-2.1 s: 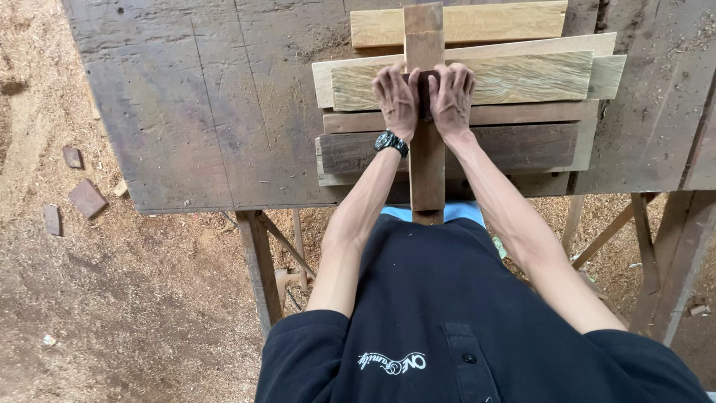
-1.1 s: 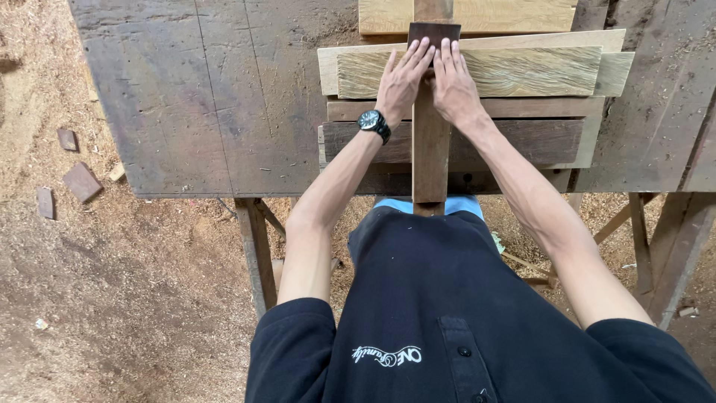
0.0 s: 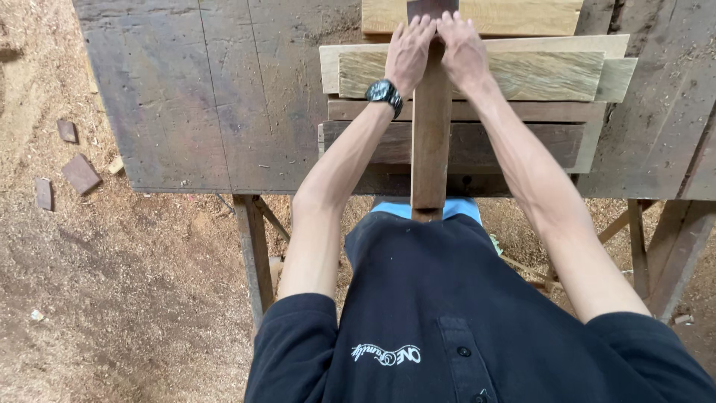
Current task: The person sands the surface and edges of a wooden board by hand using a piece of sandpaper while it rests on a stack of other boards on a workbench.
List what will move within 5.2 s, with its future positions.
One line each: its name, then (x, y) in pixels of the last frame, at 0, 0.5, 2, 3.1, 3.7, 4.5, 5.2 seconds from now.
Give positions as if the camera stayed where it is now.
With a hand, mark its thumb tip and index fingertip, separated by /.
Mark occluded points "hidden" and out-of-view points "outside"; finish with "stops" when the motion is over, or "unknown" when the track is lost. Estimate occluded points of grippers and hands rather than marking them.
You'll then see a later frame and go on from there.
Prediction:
left hand: (418, 37)/(432, 16) (419, 42)/(431, 21) (416, 40)/(429, 19) (421, 32)/(430, 14) (419, 55)/(430, 35) (424, 32)/(431, 21) (425, 38)/(432, 20)
right hand: (455, 38)/(440, 18) (452, 45)/(441, 22) (449, 40)/(439, 17) (443, 35)/(439, 14) (449, 52)/(441, 31) (450, 40)/(441, 17) (451, 42)/(441, 18)

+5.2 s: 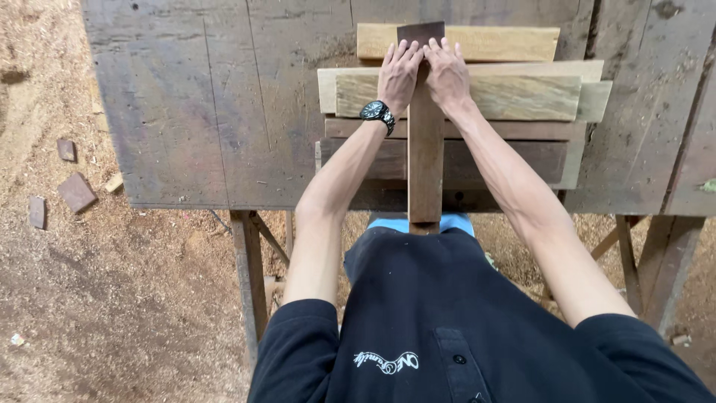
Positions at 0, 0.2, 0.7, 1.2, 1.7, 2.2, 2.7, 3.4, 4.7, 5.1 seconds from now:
dark brown sandpaper piece: (421, 38) (422, 43) (421, 79) (422, 68) (416, 53) (421, 149) (417, 83) (416, 100) (422, 44) (423, 109)
left hand: (413, 66)/(419, 50) (414, 66)/(421, 52) (407, 107)/(419, 89) (405, 98)/(419, 75) (403, 80)/(414, 64) (405, 174)/(418, 156) (406, 110)/(416, 90) (402, 130)/(414, 112) (409, 75)/(418, 65) (407, 135)/(419, 121)
right hand: (436, 70)/(427, 49) (436, 74)/(428, 50) (438, 112)/(427, 90) (434, 94)/(427, 75) (433, 81)/(423, 64) (431, 173)/(424, 154) (428, 105)/(421, 87) (428, 130)/(421, 109) (440, 73)/(427, 60) (437, 136)/(427, 119)

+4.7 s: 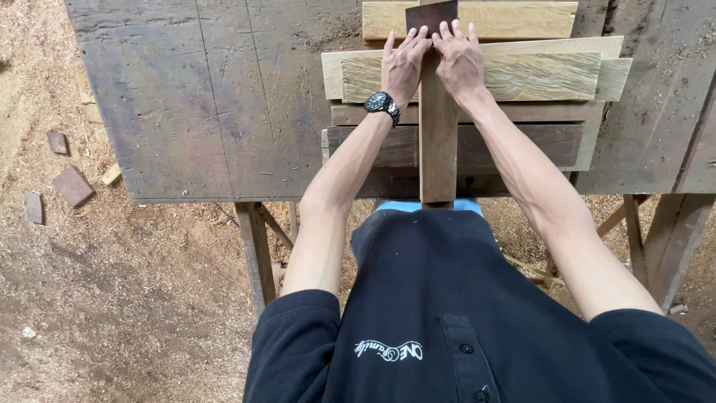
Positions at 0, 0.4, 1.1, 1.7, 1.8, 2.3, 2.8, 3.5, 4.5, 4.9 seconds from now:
dark brown sandpaper piece: (432, 20) (433, 90) (440, 98) (437, 34) (437, 64) (444, 153) (444, 50) (441, 106) (447, 24) (450, 43)
left hand: (417, 54)/(427, 43) (416, 118)/(429, 104) (424, 123)/(435, 111) (422, 60)/(435, 52) (422, 88)/(436, 77) (427, 175)/(438, 161) (429, 76)/(440, 66) (427, 134)/(437, 120) (431, 53)/(443, 47) (435, 74)/(448, 62)
right hand: (450, 51)/(437, 37) (448, 119)/(437, 101) (453, 123)/(444, 108) (454, 65)/(442, 46) (454, 93)/(442, 74) (454, 177)/(447, 159) (456, 77)/(447, 62) (452, 134)/(444, 118) (460, 59)/(451, 41) (462, 74)/(454, 54)

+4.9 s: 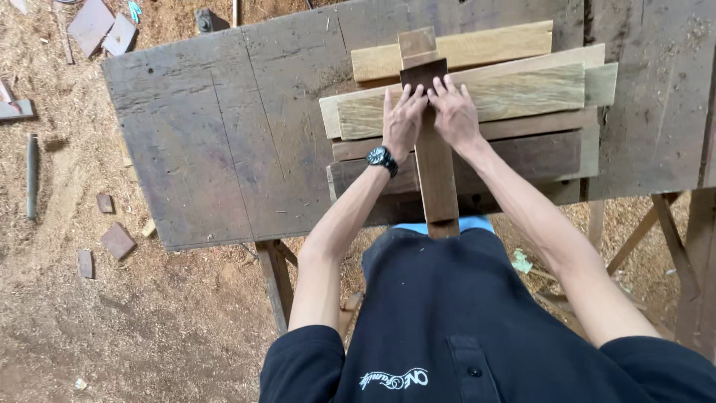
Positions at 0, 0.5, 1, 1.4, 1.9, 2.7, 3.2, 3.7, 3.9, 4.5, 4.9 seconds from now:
dark brown sandpaper piece: (424, 77) (427, 164) (422, 89) (409, 65) (436, 167) (420, 55) (421, 126) (424, 175) (416, 126) (404, 95) (417, 177)
left hand: (415, 106)/(426, 94) (420, 191)/(427, 176) (413, 117)/(420, 104) (405, 91)/(408, 84) (437, 191)/(435, 181) (405, 77)/(418, 70) (412, 154)/(418, 145) (409, 198)/(420, 185) (397, 155)/(411, 142) (391, 121)/(400, 112) (406, 202)/(413, 193)
right hand: (439, 103)/(429, 87) (445, 189)/(432, 174) (431, 114)/(423, 99) (420, 91)/(412, 76) (447, 191)/(437, 177) (437, 84)/(424, 66) (434, 154)/(426, 137) (441, 194)/(426, 182) (435, 147)/(418, 135) (424, 114)/(404, 105) (439, 200)/(418, 185)

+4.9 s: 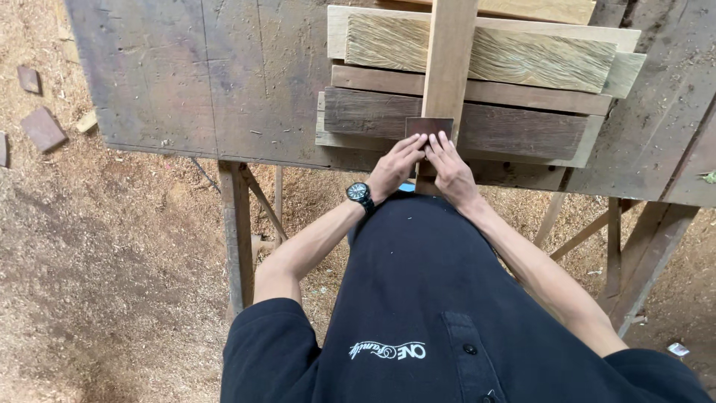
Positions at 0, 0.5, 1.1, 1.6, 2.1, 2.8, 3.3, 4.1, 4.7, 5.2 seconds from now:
dark brown sandpaper piece: (428, 134) (433, 61) (439, 7) (429, 130) (439, 37) (435, 74) (431, 121) (438, 38) (435, 134) outside
left hand: (412, 159)/(422, 151) (412, 88)/(425, 79) (424, 35)/(432, 18) (412, 154)/(423, 145) (416, 59)/(434, 47) (415, 95)/(430, 80) (412, 142)/(423, 134) (417, 60)/(431, 51) (418, 157)/(430, 146) (443, 17)/(453, 9)
right hand: (445, 163)/(428, 143) (452, 94)/(432, 74) (458, 45)/(438, 21) (444, 161)/(428, 143) (456, 71)/(438, 50) (449, 107)/(436, 88) (444, 148)/(433, 129) (451, 71)/(438, 50) (450, 160)/(436, 143) (475, 30)/(463, 10)

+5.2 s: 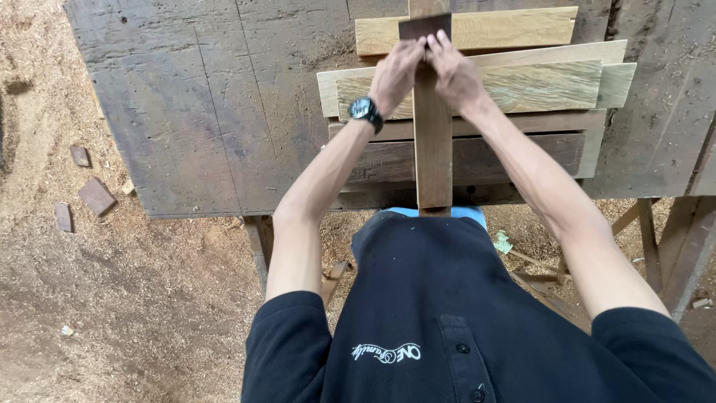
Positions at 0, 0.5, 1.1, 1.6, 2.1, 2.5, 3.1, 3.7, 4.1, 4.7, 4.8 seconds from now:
dark brown sandpaper piece: (425, 31) (429, 97) (430, 132) (425, 16) (432, 138) (429, 146) (423, 8) (430, 158) (430, 130) outside outside
left hand: (412, 54)/(422, 44) (416, 121)/(424, 113) (415, 158)/(426, 148) (415, 43)/(421, 37) (418, 163)/(427, 153) (417, 172)/(428, 162) (409, 37)/(418, 27) (416, 179)/(426, 170) (416, 154)/(424, 146) (425, 22)/(424, 15) (424, 18)/(422, 12)
right hand: (445, 61)/(430, 44) (444, 126)/(433, 111) (448, 158)/(434, 142) (451, 50)/(429, 33) (452, 168)/(436, 152) (446, 173)/(433, 157) (445, 48)/(427, 31) (448, 185)/(432, 168) (446, 158)/(432, 142) (445, 23)/(430, 16) (448, 18)/(431, 10)

